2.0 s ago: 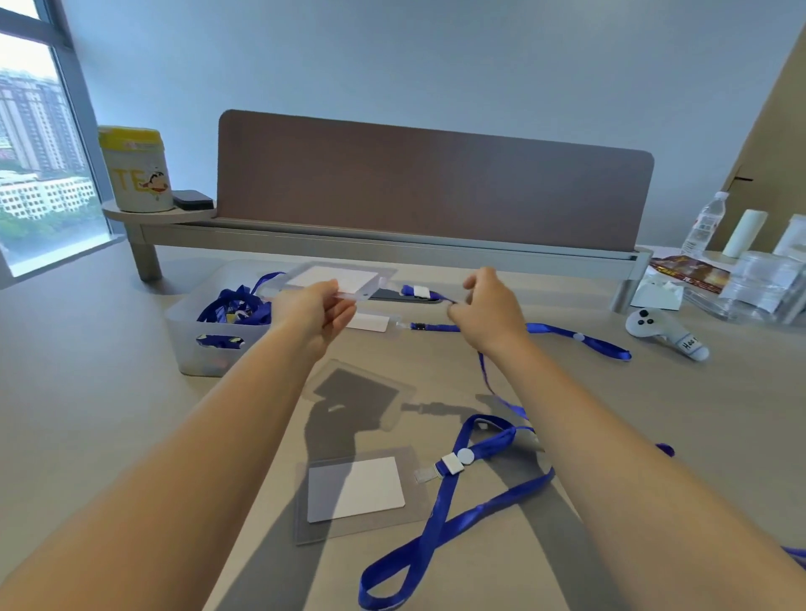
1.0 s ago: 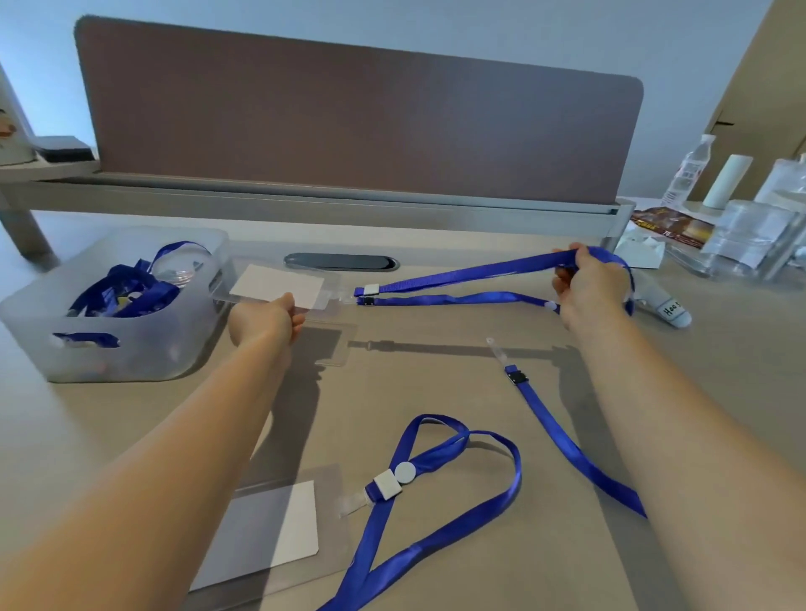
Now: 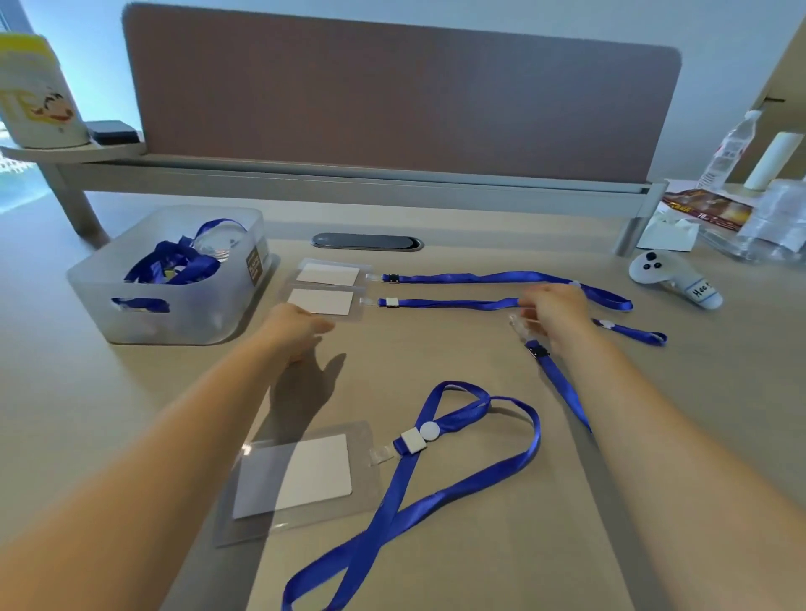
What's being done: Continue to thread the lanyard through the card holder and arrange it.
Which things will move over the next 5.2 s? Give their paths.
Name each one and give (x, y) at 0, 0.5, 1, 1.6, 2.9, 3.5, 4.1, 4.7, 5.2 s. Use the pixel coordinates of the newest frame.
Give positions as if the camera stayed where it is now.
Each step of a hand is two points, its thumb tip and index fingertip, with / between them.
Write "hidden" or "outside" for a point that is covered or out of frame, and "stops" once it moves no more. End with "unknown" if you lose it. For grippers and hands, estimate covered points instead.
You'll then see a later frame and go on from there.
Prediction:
clear card holder with white card: (296, 476) (307, 465) (301, 381) (302, 347) (302, 376) (284, 350) (282, 284) (251, 304) (272, 343)
blue lanyard with white clip: (409, 491) (401, 472) (400, 472) (375, 489) (381, 535) (364, 511) (391, 511) (383, 410) (411, 426)
left hand: (332, 326)/(318, 323) (307, 486)/(300, 413) (277, 337)/(304, 331) (301, 322)/(290, 292) (317, 287)/(315, 278) (308, 284)/(306, 260) (258, 302)/(282, 272) (241, 300)/(255, 277) (262, 338)/(278, 319)
right hand: (526, 302)/(514, 300) (429, 379)/(424, 372) (387, 388)/(374, 347) (364, 340)/(358, 341) (322, 301)/(318, 321) (319, 270)/(306, 290) (323, 296)/(326, 316) (383, 205)/(382, 225) (378, 410)/(407, 395)

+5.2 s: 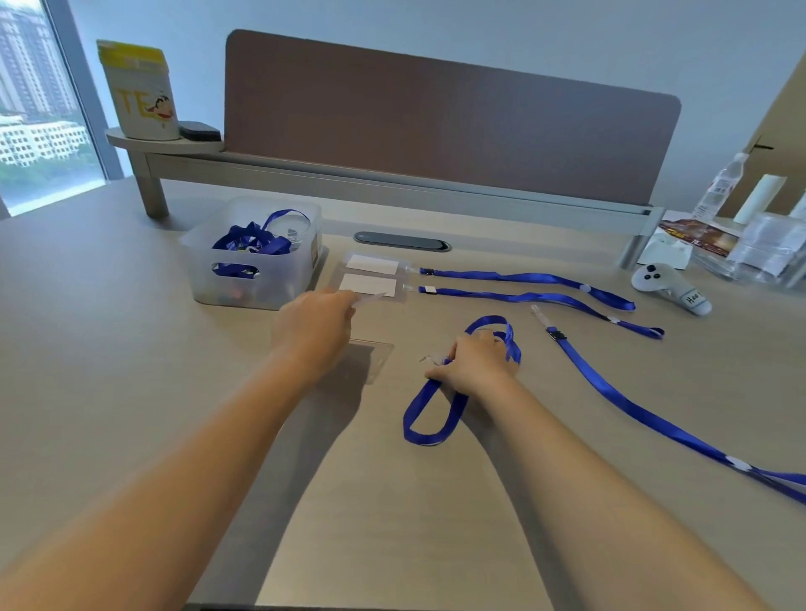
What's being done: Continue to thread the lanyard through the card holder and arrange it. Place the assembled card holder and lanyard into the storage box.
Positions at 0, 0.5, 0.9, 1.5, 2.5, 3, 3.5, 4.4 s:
clear card holder with white card: (359, 299) (335, 294) (230, 256) (138, 216) (436, 291) (423, 298) (412, 291) (434, 298)
blue lanyard with white clip: (453, 384) (424, 384) (348, 258) (257, 233) (279, 226) stops
blue lanyard with black buckle: (667, 430) (667, 430) (667, 430) hidden (705, 444) (682, 425) (666, 422) (577, 386)
left hand: (350, 294)/(357, 284) (324, 292)/(327, 283) (216, 235)/(228, 237) (126, 202)/(135, 199) (439, 293)/(441, 283) (425, 299)/(426, 290) (413, 292)/(416, 276) (424, 264)/(418, 242)
right hand: (427, 368)/(449, 361) (434, 364)/(435, 364) (376, 230)/(368, 223) (264, 243)/(245, 234) (558, 360)/(570, 367) (554, 351)/(557, 364) (512, 339)/(511, 338) (467, 255)/(467, 274)

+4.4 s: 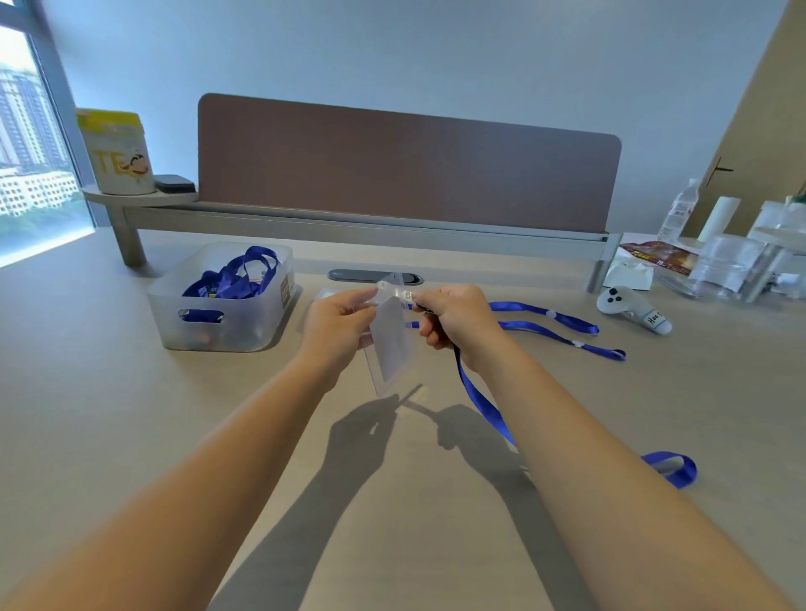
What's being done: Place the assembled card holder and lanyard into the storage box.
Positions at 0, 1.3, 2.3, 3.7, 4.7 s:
clear card holder with white card: (388, 335) (368, 303) (349, 317) (310, 285) (323, 282)
blue lanyard with black buckle: (494, 418) (464, 427) (426, 414) (414, 448) (503, 332)
left hand: (375, 303)/(371, 282) (353, 336)/(364, 289) (342, 274)/(342, 283) (315, 284)/(327, 297) (325, 294)/(332, 296)
right hand: (415, 293)/(414, 312) (379, 289)/(373, 297) (349, 281)/(342, 287) (353, 317)/(346, 307) (495, 319)/(488, 310)

